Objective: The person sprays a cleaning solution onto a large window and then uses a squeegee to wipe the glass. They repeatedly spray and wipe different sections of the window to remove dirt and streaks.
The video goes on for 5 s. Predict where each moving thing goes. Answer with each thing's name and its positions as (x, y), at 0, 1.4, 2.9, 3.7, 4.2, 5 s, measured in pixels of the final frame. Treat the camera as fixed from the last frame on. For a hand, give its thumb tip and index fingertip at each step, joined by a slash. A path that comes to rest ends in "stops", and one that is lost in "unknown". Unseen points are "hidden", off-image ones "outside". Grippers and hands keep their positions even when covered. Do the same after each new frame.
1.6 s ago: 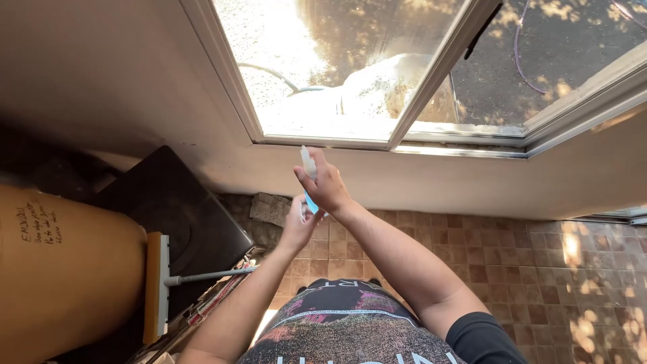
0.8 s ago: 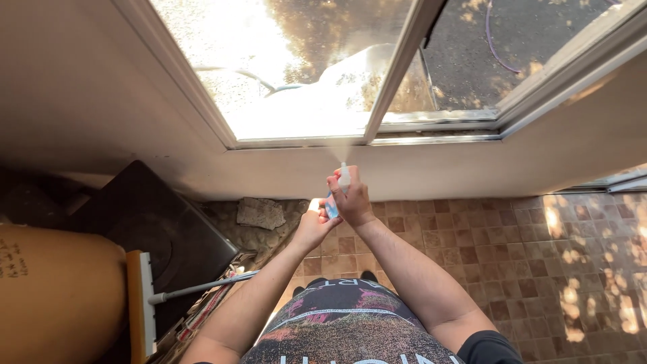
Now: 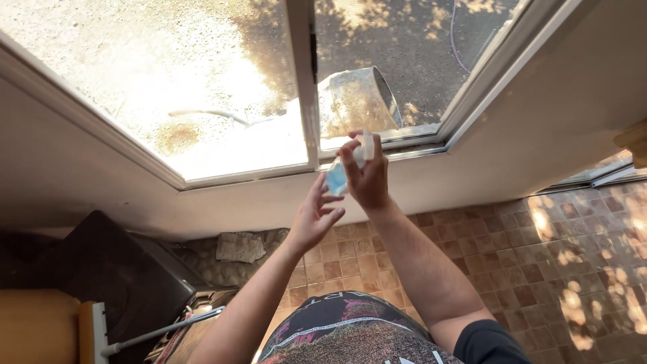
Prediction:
spray bottle with blue liquid: (344, 170) (366, 211) (340, 218) (239, 290) (179, 351) (151, 333)
squeegee with yellow sponge and gray handle: (112, 349) (112, 349) (112, 349) (112, 349) (118, 353) (174, 255)
left hand: (344, 211)/(322, 174) (375, 222)/(361, 211) (352, 239)/(332, 211) (254, 304)/(234, 283) outside/(164, 340) (164, 339)/(137, 323)
right hand: (342, 148)/(347, 137) (361, 191)/(367, 185) (333, 197)/(337, 185) (221, 326)/(212, 274) (212, 325)/(219, 316) (268, 287)/(267, 286)

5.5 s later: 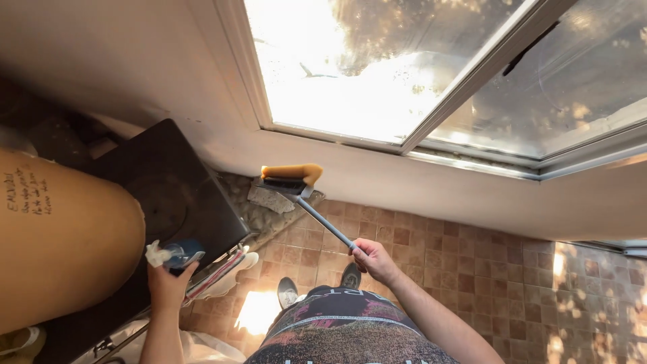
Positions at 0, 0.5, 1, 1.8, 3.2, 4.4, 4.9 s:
squeegee with yellow sponge and gray handle: (299, 200) (332, 178) (347, 167) (335, 69) (329, 22) (319, 100) (317, 126)
left hand: (195, 263)/(158, 241) (353, 218)/(354, 194) (347, 198)/(347, 197) (331, 118)/(345, 107) (324, 82)/(341, 79) (319, 136)/(328, 148) (315, 162)/(324, 171)
right hand: (352, 250)/(351, 257) (372, 237)/(364, 247) (332, 229)/(326, 217) (322, 132)/(310, 125) (320, 113)/(304, 130) (313, 160)/(300, 177) (306, 188)/(301, 201)

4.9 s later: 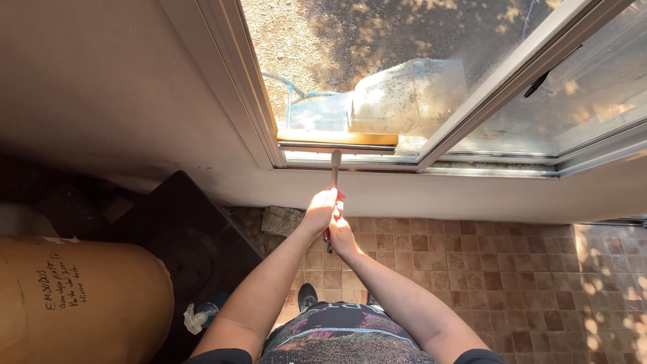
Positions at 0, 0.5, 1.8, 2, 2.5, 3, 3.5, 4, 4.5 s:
squeegee with yellow sponge and gray handle: (336, 160) (332, 171) (378, 163) (404, 123) (433, 34) (417, 60) (399, 100) (385, 128) (374, 152)
left hand: (335, 192)/(345, 200) (330, 200)/(340, 208) (375, 197)/(382, 208) (403, 162)/(415, 170) (424, 116)/(442, 116) (408, 130)/(419, 141) (396, 152)/(403, 167) (386, 172)/(392, 185) (374, 191)/(380, 204)
right hand: (329, 218)/(325, 232) (326, 224)/(323, 239) (365, 220)/(354, 239) (384, 188)/(367, 206) (406, 147)/(386, 159) (402, 154)/(381, 183) (389, 168)/(370, 194) (378, 187)/(362, 210) (372, 210)/(357, 231)

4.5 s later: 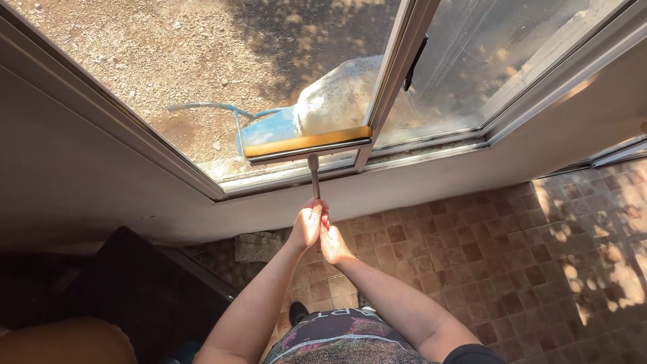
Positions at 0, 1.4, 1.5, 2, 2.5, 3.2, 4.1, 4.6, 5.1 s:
squeegee with yellow sponge and gray handle: (313, 163) (315, 189) (315, 190) (310, 205) (222, 183) (142, 122) (186, 97) (245, 91) (319, 84)
left hand: (321, 201)/(329, 212) (321, 227)/(329, 237) (322, 228)/(330, 237) (345, 239)/(333, 246) (312, 199)/(300, 195) (273, 119)/(253, 113) (318, 123)/(290, 115) (369, 126)/(341, 116) (434, 138)/(403, 123)
right hand: (326, 219)/(317, 242) (324, 242)/(324, 265) (324, 242)/(325, 265) (352, 259)/(351, 271) (331, 210)/(331, 205) (300, 127)/(316, 127) (335, 131)/(357, 131) (381, 133)/(404, 138) (448, 148)/(464, 141)

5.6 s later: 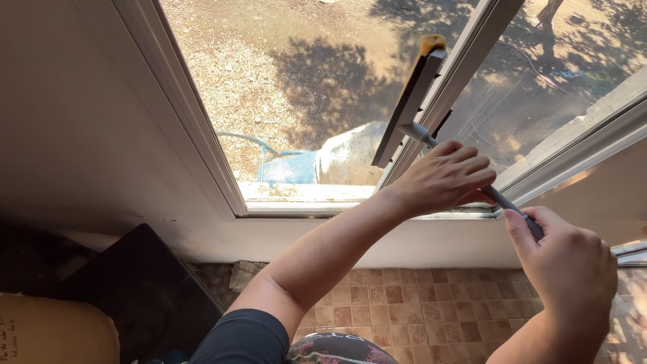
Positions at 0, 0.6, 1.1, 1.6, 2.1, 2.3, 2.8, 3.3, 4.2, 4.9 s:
squeegee with yellow sponge and gray handle: (418, 132) (395, 161) (266, 205) (273, 188) (311, 191) (329, 193) (367, 196) (397, 200) (262, 213) (295, 204)
left hand: (498, 199)/(480, 181) (477, 227)/(456, 209) (328, 232)/(316, 221) (332, 220)/(322, 212) (367, 231)/(355, 220) (383, 236)/(372, 221) (416, 245)/(407, 230) (441, 257)/(432, 239) (316, 239)/(308, 231) (344, 238)/(335, 230)
right hand: (510, 217)/(525, 222) (490, 248)/(497, 240) (341, 235)/(350, 241) (345, 228)/(348, 230) (377, 238)/(382, 243) (394, 240)/(397, 249) (425, 250)/(428, 261) (450, 261)/(449, 271) (328, 247)/(329, 247) (355, 245)/(357, 247)

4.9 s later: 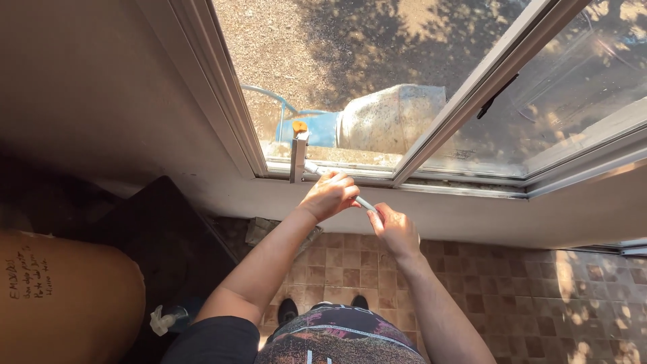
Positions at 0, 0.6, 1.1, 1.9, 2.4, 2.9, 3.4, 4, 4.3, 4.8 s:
squeegee with yellow sponge and gray handle: (311, 167) (346, 170) (374, 175) (407, 180) (383, 204) (328, 188) (319, 139) (333, 31) (325, 10) (326, 0)
left hand: (359, 205)/(351, 196) (394, 215)/(386, 201) (418, 220)/(412, 207) (443, 235)/(438, 222) (405, 242)/(383, 251) (336, 217)/(342, 224) (311, 173)/(329, 172) (317, 89)/(339, 92) (313, 76)/(338, 84) (318, 66)/(337, 87)
right hand: (371, 214)/(372, 216) (403, 224)/(406, 224) (428, 230)/(431, 232) (451, 244)/(452, 247) (422, 266)/(418, 275) (335, 263)/(343, 263) (319, 191)/(304, 198) (324, 115)/(299, 109) (321, 104)/(296, 101) (322, 98)/(294, 112)

